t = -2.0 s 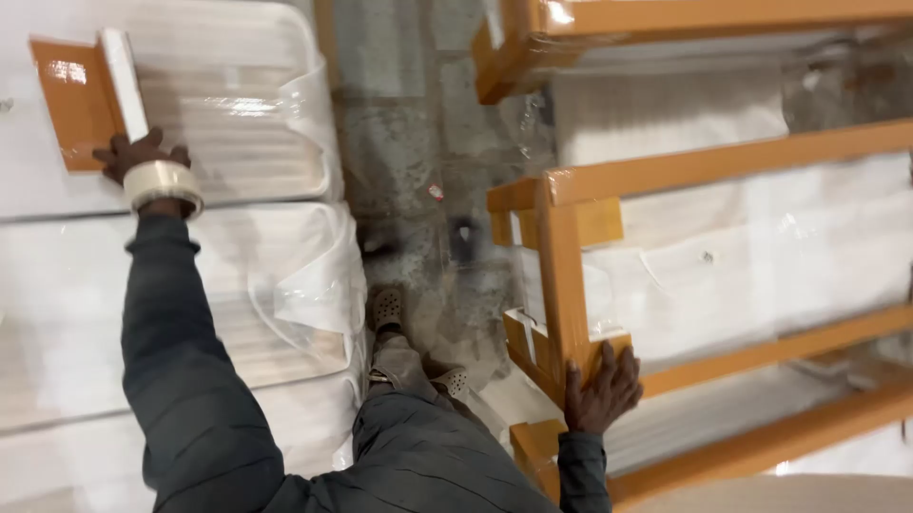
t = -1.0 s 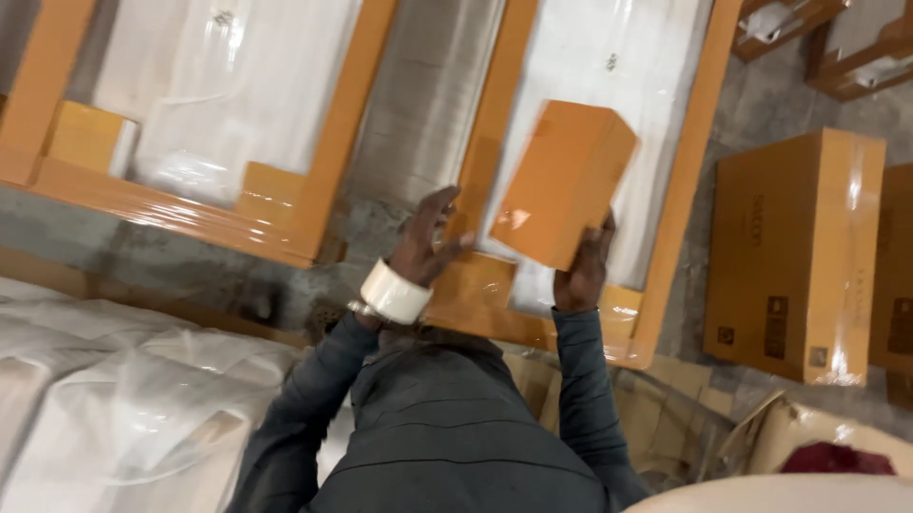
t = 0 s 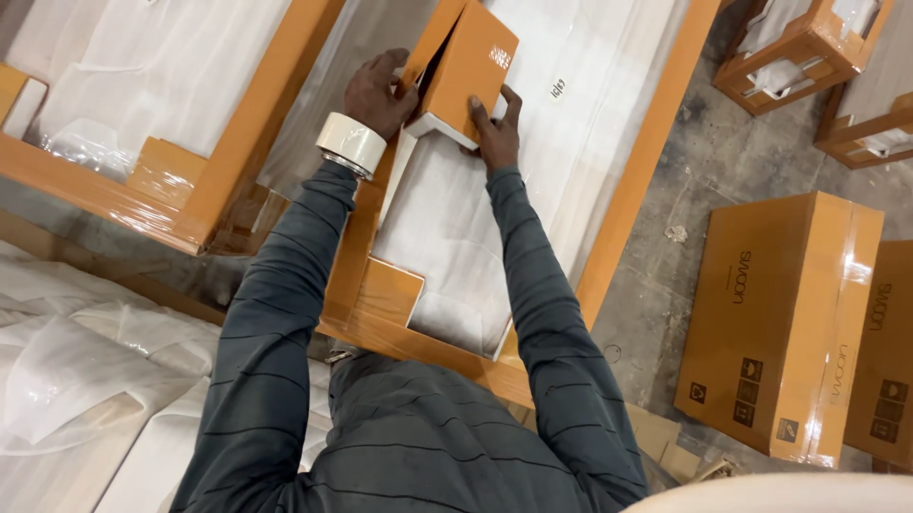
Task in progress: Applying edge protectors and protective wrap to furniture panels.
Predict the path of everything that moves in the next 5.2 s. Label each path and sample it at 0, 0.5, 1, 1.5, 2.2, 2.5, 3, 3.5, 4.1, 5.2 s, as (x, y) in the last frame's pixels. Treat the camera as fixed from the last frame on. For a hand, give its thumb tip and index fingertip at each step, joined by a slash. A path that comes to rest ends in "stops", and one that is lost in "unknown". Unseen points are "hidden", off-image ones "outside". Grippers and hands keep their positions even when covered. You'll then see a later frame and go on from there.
short orange foam-lined edge protector: (465, 74) (477, 54) (503, 48) (503, 38) stops
left hand: (413, 88)/(404, 52) (424, 103)/(421, 83) (457, 143)/(458, 80) (469, 129)/(467, 74) (477, 134)/(465, 72) (479, 130)/(468, 71) (478, 126)/(466, 72) (475, 122)/(465, 69) (469, 120)/(462, 69) (464, 110)/(458, 59)
right hand: (471, 100)/(502, 88) (466, 67)/(497, 50) (474, 106)/(495, 71) (473, 123)/(508, 88) (476, 168)/(498, 132) (478, 168)/(497, 134) (477, 167)/(489, 138) (473, 164)/(480, 139) (486, 157)/(503, 131) outside

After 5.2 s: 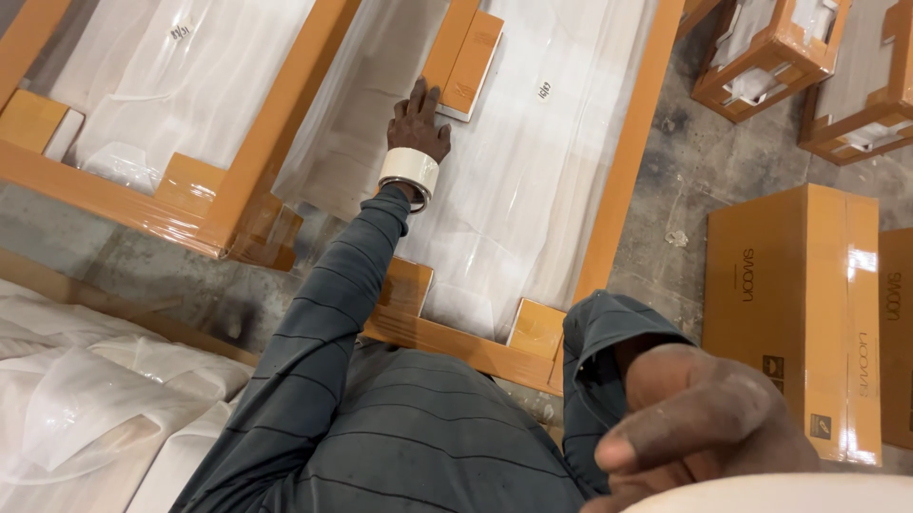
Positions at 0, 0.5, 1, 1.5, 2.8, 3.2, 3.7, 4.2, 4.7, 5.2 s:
right hand: (642, 481)/(648, 485) (524, 314)/(548, 311) (464, 236)/(469, 214) (464, 229)/(464, 212) (449, 194)/(452, 182) (451, 197)/(453, 185) (450, 203)/(453, 189) stops

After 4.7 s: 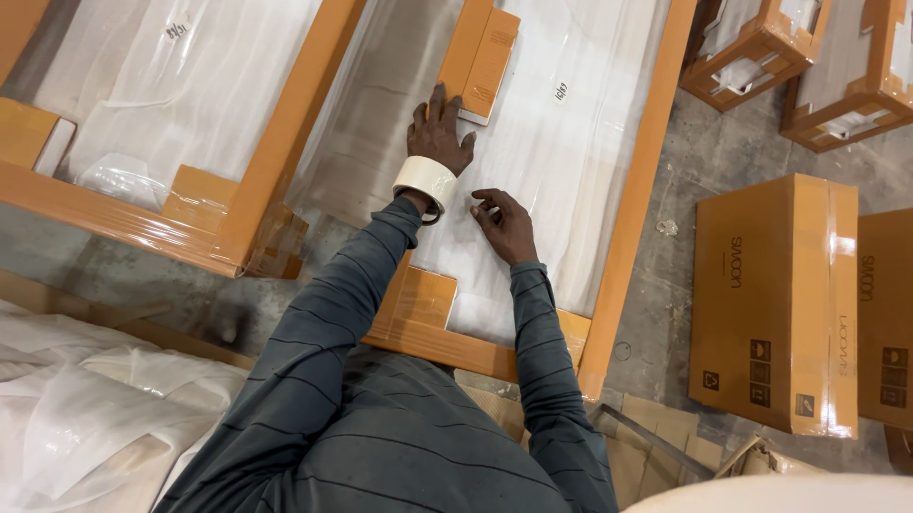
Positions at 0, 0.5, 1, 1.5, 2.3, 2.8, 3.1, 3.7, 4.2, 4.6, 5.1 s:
left hand: (472, 137)/(456, 96) (475, 138)/(460, 98) (472, 135)/(458, 95) (468, 146)/(467, 106) (480, 143)/(472, 104) (478, 140)/(465, 101) (482, 142)/(470, 103) stops

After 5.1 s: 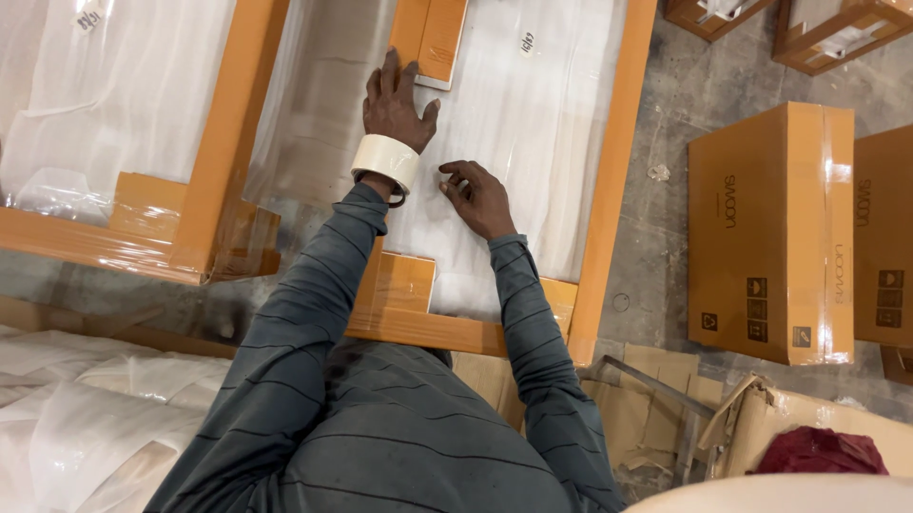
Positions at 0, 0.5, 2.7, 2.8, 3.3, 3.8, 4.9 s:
short orange foam-lined edge protector: hidden hidden outside outside (523, 81) (572, 87) (604, 67)
left hand: (433, 106)/(412, 64) (405, 13)/outside outside outside (498, 99)/(470, 72) (558, 118)/(532, 71) (624, 108)/(617, 47)
right hand: (443, 185)/(442, 169) (440, 185)/(441, 172) (454, 175)/(456, 161) (456, 173)/(457, 160) (593, 166)/(611, 152) (599, 165)/(623, 136) (618, 161)/(641, 130)

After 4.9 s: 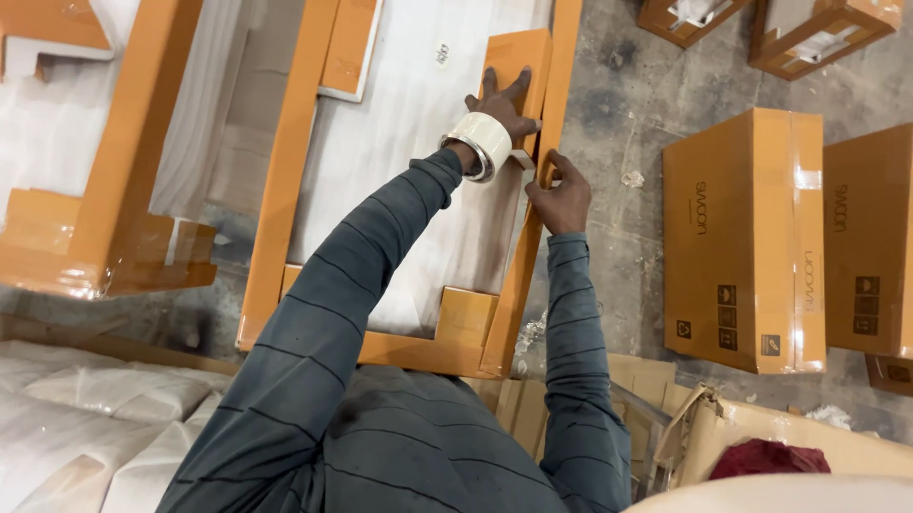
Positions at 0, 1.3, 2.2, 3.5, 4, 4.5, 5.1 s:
short orange foam-lined edge protector: (515, 88) (515, 78) (514, 75) (517, 132) (508, 133) (486, 109) (486, 109)
short orange foam-lined edge protector: (50, 29) (50, 29) (50, 29) (50, 29) hidden hidden (70, 39)
left hand: (537, 130)/(527, 67) (538, 115)/(535, 72) (513, 107)/(518, 75) (383, 63)/(355, 51) (385, 71)/(342, 28) (137, 77)/(84, 62) (161, 86)/(93, 55)
right hand: (534, 184)/(556, 151) (535, 166)/(550, 127) (511, 140)/(542, 101) (501, 91)/(526, 75) (498, 84)/(524, 62) (467, 139)/(487, 108) (187, 156)/(218, 100)

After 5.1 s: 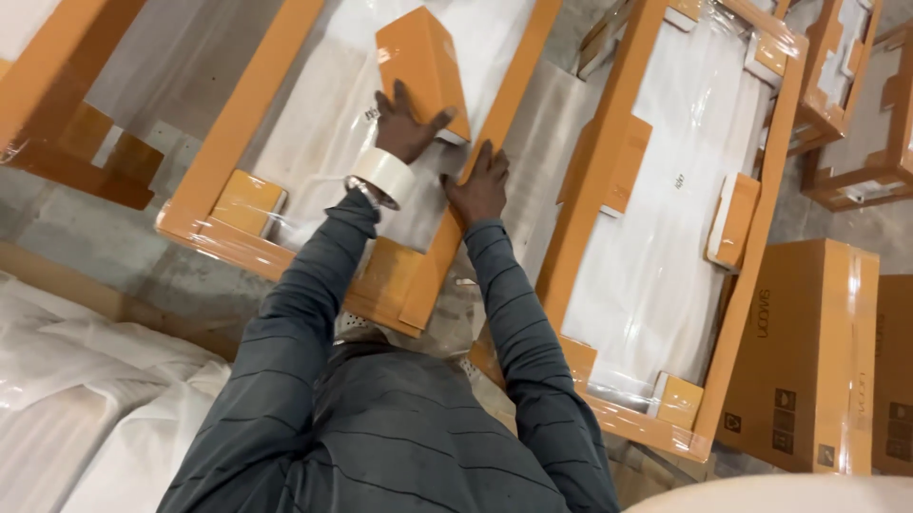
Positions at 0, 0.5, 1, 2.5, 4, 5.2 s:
short orange foam-lined edge protector: (424, 74) (444, 39) (452, 33) (574, 110) stops
left hand: (447, 118)/(391, 79) (459, 95)/(447, 36) (479, 93)/(469, 43) unknown
right hand: (443, 175)/(488, 139) (470, 155)/(493, 122) (447, 146)/(478, 109) (422, 120)/(471, 89) (452, 67)/(477, 74) (427, 141)/(448, 113)

